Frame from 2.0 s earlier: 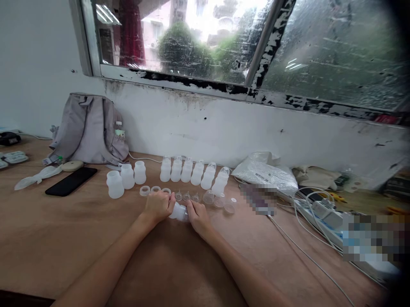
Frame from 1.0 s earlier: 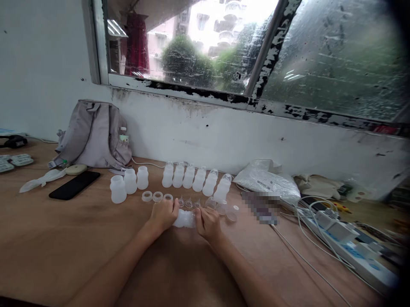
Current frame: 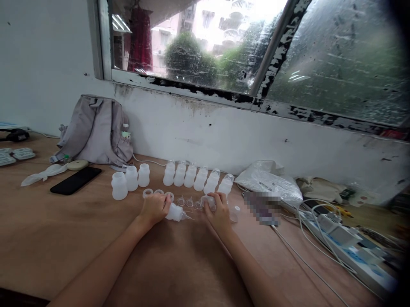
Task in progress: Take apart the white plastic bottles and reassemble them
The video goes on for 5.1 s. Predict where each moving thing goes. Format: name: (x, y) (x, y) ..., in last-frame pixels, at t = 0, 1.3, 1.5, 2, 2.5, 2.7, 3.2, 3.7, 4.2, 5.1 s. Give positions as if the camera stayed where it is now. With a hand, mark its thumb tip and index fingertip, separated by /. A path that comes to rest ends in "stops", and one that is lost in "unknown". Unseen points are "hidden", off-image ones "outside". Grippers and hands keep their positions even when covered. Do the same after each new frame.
white plastic bottle body: (167, 211) (186, 216) (187, 218) (182, 231) (176, 220) (178, 222) (178, 201) (180, 204) (159, 173) (157, 175)
clear bottle cap: (208, 204) (213, 212) stops
white screw ring: (178, 213) (197, 210) (198, 212) (199, 214) (193, 205) (195, 209) (201, 203) (196, 209) (188, 218) (184, 214)
clear silicone nipple: (185, 216) (204, 207) (205, 209) (205, 210) (200, 201) (201, 205) (207, 203) (201, 206) (191, 214) (186, 213)
left hand: (169, 195)/(166, 206) (196, 222)/(194, 204) (192, 224)/(192, 209) (189, 222)/(198, 235) (182, 200)/(193, 216) (184, 204)/(191, 222) (184, 204)/(178, 190) (184, 209)/(183, 190) (163, 171)/(160, 164) (183, 222)/(187, 209)

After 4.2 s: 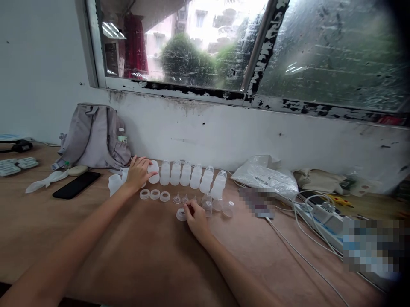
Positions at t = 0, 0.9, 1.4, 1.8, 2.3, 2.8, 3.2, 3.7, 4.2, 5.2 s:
white plastic bottle body: (165, 177) (165, 177) (165, 177) (165, 177) (165, 177) (165, 177) (165, 177) (165, 176) (171, 179) (186, 229)
clear bottle cap: (166, 165) (166, 165) (166, 165) (166, 165) (166, 165) (166, 165) (166, 165) (167, 164) (176, 165) (202, 227)
white screw ring: (181, 214) (177, 211) (174, 214) (173, 215) (154, 210) (142, 202) stops
white screw ring: (165, 169) (165, 169) (165, 169) (165, 169) (165, 169) (165, 169) (165, 169) (169, 169) (175, 169) (196, 228)
left hand: (157, 172)/(154, 165) (176, 218)/(180, 206) (175, 220)/(179, 209) (173, 221)/(175, 211) (157, 213)/(154, 208) (147, 205)/(142, 199) (147, 202)/(145, 195) (169, 167)/(166, 157) (173, 174)/(175, 162) (197, 241)/(192, 222)
right hand: (185, 205)/(184, 210) (180, 209)/(178, 209) (181, 215)/(176, 207) (181, 216)/(177, 208) (185, 214)/(184, 202) (186, 217)/(180, 218) (187, 217)/(176, 212) (190, 212)/(182, 211) (200, 220)/(194, 217) (195, 221)/(197, 226)

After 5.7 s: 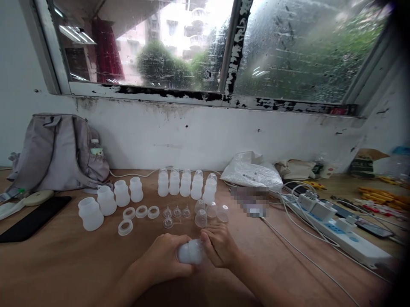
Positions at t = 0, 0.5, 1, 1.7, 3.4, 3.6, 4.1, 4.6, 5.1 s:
white plastic bottle body: (183, 253) (167, 280) (163, 272) (163, 272) (177, 237) (183, 244) (187, 251) (173, 259) (176, 262)
clear bottle cap: (204, 248) (208, 238) (213, 211) (212, 218) hidden (214, 220) stops
white screw ring: (196, 251) (191, 260) (183, 247) (183, 247) (184, 226) (192, 234) (198, 239) (190, 229) (194, 233)
clear silicone nipple: hidden (198, 254) (190, 239) (190, 239) (190, 221) (198, 230) (203, 234) (195, 221) (200, 226)
left hand: (192, 269)/(192, 256) (189, 260)/(191, 271) (181, 241)/(189, 260) (182, 240)/(189, 259) (183, 245)/(180, 224) (187, 252)/(187, 227) (200, 266)/(198, 254) (183, 244)/(189, 246) (189, 257)/(190, 256)
right hand: (202, 235)/(205, 250) (215, 222)/(218, 238) (214, 205)/(220, 208) (208, 210)/(217, 212) (204, 218)/(201, 218) (190, 236)/(190, 236) (192, 234)/(200, 242) (202, 220)/(200, 225) (203, 218)/(204, 225)

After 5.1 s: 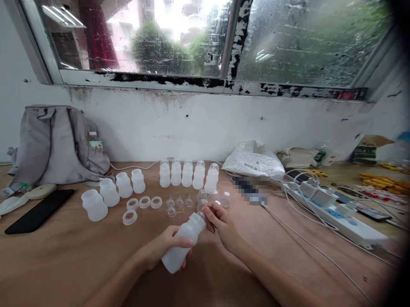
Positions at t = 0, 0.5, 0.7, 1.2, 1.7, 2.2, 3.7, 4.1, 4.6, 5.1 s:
white plastic bottle body: (180, 248) (156, 201) (146, 182) (152, 177) stops
white plastic bottle body: (165, 177) (165, 177) (165, 177) (165, 177) (165, 177) (165, 177) (165, 177) (165, 177) (165, 177) (175, 213)
clear bottle cap: (165, 163) (165, 163) (165, 163) (165, 163) (165, 163) (165, 163) (165, 163) (165, 163) (166, 164) (190, 202)
white screw ring: (197, 222) (192, 229) (188, 242) (189, 241) (187, 238) (186, 231) (144, 214) stops
white screw ring: (165, 168) (165, 168) (165, 168) (165, 168) (165, 168) (165, 168) (165, 168) (165, 168) (166, 168) (186, 206)
clear silicone nipple: (202, 215) (197, 224) (191, 237) (190, 237) (190, 234) (190, 229) (181, 211) stops
left hand: (193, 244)/(194, 242) (163, 202)/(160, 190) (153, 187)/(148, 173) (155, 178)/(153, 166) (157, 178)/(150, 162) (193, 245)/(190, 226) (144, 218)/(148, 202) (149, 211)/(151, 198) (167, 167)/(166, 159) (184, 212)/(188, 194)
right hand: (205, 207)/(206, 214) (199, 216)/(198, 221) (192, 231)/(192, 235) (188, 243)/(189, 236) (189, 238)/(191, 234) (192, 229)/(190, 230) (184, 213)/(183, 206) (190, 215)/(185, 211) (203, 213)/(197, 209) (203, 217)/(198, 210)

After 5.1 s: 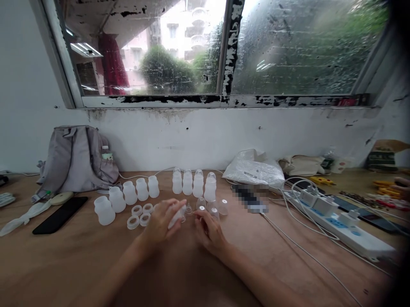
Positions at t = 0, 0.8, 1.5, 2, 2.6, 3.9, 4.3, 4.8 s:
white plastic bottle body: (173, 218) (183, 246) (170, 266) (165, 266) (166, 269) (188, 246) (174, 256) (173, 248)
clear bottle cap: (185, 207) (196, 241) (199, 241) (217, 207) (223, 215) (225, 218) stops
white screw ring: (181, 211) (191, 243) (191, 246) (183, 246) (184, 248) (196, 235) (187, 227) (189, 225)
clear silicone nipple: hidden hidden (196, 240) (188, 240) (188, 241) (200, 231) (190, 221) (193, 219)
left hand: (179, 216)/(183, 200) (191, 254)/(185, 246) (187, 250)/(191, 264) (175, 249)/(188, 255) (177, 261)/(188, 255) (192, 261)/(194, 247) (178, 255)/(189, 246) (181, 233)/(185, 229)
right hand: (198, 222)/(193, 216) (194, 228)/(197, 240) (202, 230)/(196, 239) (221, 198)/(221, 199) (218, 201)/(227, 207) (188, 233)/(195, 237) (194, 232)/(192, 215) (198, 215)/(197, 222)

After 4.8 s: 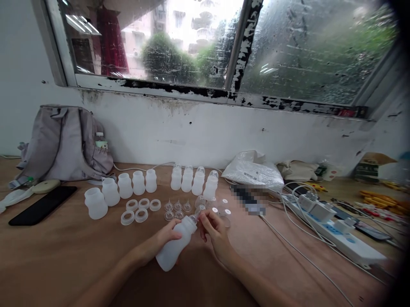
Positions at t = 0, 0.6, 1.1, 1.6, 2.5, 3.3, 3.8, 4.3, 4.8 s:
white plastic bottle body: (172, 247) (172, 247) (173, 217) (167, 178) (176, 180) stops
white screw ring: (190, 224) (194, 221) (190, 231) (186, 240) (185, 235) (181, 233) (166, 226) (157, 221) (155, 215)
clear silicone nipple: (196, 218) (200, 216) (194, 226) (188, 236) (188, 232) (187, 231) (191, 220) stops
left hand: (183, 233)/(186, 229) (184, 234)/(186, 232) (176, 222)/(172, 203) (172, 179)/(167, 172) (180, 209)/(181, 199) (183, 242)/(178, 232) (170, 234)/(167, 227) (161, 221)/(160, 219) (152, 220)/(158, 212)
right hand: (202, 215)/(200, 222) (204, 211)/(201, 214) unknown

